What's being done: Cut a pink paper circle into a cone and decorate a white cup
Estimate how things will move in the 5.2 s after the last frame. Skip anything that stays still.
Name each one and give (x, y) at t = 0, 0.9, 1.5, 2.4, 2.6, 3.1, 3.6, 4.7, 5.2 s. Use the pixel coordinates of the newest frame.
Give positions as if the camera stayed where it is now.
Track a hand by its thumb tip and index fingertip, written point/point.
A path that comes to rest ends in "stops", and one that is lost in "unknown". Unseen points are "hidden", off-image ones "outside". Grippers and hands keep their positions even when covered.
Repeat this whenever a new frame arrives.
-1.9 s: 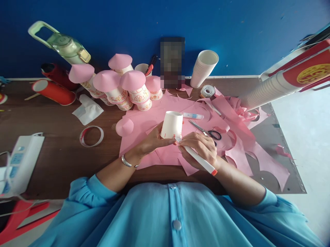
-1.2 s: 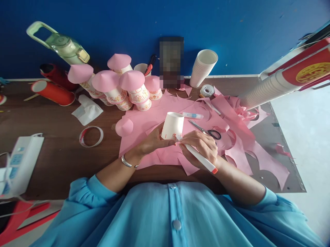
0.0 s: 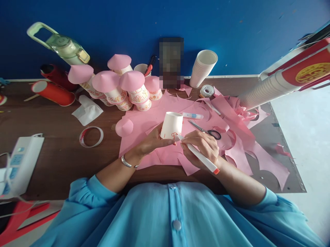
white paper cup with red flower drawings: (172, 126) (171, 126) (172, 126) (171, 124) (171, 123) (171, 119) (172, 121) (167, 120) (169, 123)
white marker with red end: (199, 155) (198, 157) (198, 159) (204, 157) (203, 157) (197, 141) (193, 140) (193, 140) (202, 156)
left hand: (179, 143)/(177, 131) (179, 142)/(176, 131) (179, 141)/(177, 129) (175, 140)/(176, 124) (174, 137)/(175, 123) (169, 131)/(175, 122) (171, 133)/(175, 122) (162, 130)/(173, 126) (177, 139)/(171, 122)
right hand: (184, 141)/(179, 141) (184, 142)/(180, 143) (183, 142)/(179, 145) (186, 143)/(184, 142) (186, 143)/(183, 143) (184, 136)/(183, 133) (185, 134)/(180, 133) (182, 137)/(179, 130) (187, 146)/(185, 140)

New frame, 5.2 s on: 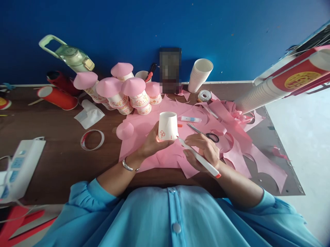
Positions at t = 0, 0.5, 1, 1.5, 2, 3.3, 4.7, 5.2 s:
white marker with red end: (200, 158) (193, 156) stops
right hand: (185, 148)/(183, 143) (182, 145)/(179, 146) (181, 144)/(179, 146) (181, 145)/(178, 147) (181, 143)/(178, 144) (179, 145)/(177, 146) (183, 142)/(180, 145) (182, 143)/(179, 146)

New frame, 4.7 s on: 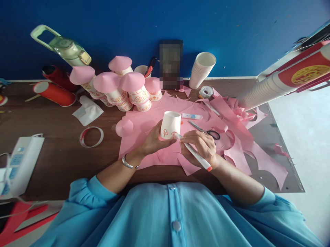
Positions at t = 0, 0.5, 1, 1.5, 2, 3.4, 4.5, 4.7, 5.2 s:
white marker with red end: (194, 152) (193, 154) (194, 152) (193, 154) (202, 148) (191, 140) (194, 154) (192, 154) (191, 153)
left hand: (179, 140)/(172, 127) (178, 139)/(171, 127) (178, 139)/(171, 127) (179, 139)/(172, 126) (178, 139)/(173, 122) (169, 131)/(172, 120) (174, 137)/(175, 122) stops
right hand: (184, 139)/(181, 142) (183, 140)/(179, 143) (184, 139)/(181, 142) (182, 141)/(179, 144) (188, 140)/(186, 137) (185, 134)/(180, 132) (183, 143)/(182, 145) (182, 143)/(180, 146) (182, 142)/(179, 145)

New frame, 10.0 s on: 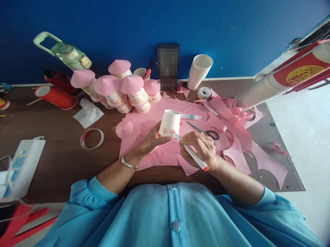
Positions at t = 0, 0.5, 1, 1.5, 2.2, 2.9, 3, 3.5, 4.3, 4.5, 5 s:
white marker with red end: (191, 152) (192, 152) (191, 153) (199, 144) (185, 144) (184, 145) (185, 146) (195, 153) stops
left hand: (174, 139)/(174, 125) (173, 138)/(173, 125) (173, 138)/(173, 125) (170, 135)/(171, 122) (171, 139)/(175, 123) (173, 139)/(176, 129) (172, 137)/(175, 129) (172, 138)/(175, 128) (174, 139)/(175, 130) (175, 139)/(175, 131) (175, 138)/(174, 133)
right hand: (183, 142)/(179, 143) (184, 141)/(180, 144) (182, 143)/(178, 145) (187, 140)/(185, 133) (182, 140)/(173, 138) (181, 141)/(172, 139) (178, 145)/(173, 139) (183, 145)/(181, 146) (180, 144)/(178, 145) stops

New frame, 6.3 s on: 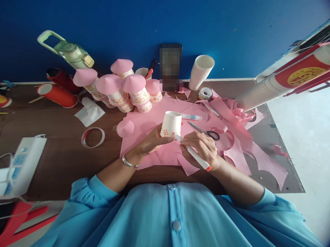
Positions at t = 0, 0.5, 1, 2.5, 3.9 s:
white paper cup with red flower drawings: (172, 125) (171, 125) (171, 125) (170, 124) (168, 118)
white marker with red end: (193, 152) (194, 153) (195, 152) (193, 154) (197, 142)
left hand: (176, 139)/(176, 132) (177, 139)/(177, 133) (177, 139)/(177, 133) (176, 138)/(175, 131) (160, 127)/(172, 124)
right hand: (183, 142)/(180, 144) (183, 143)/(181, 145) (185, 141)/(182, 143) (183, 143)/(180, 145) (187, 140)/(183, 135)

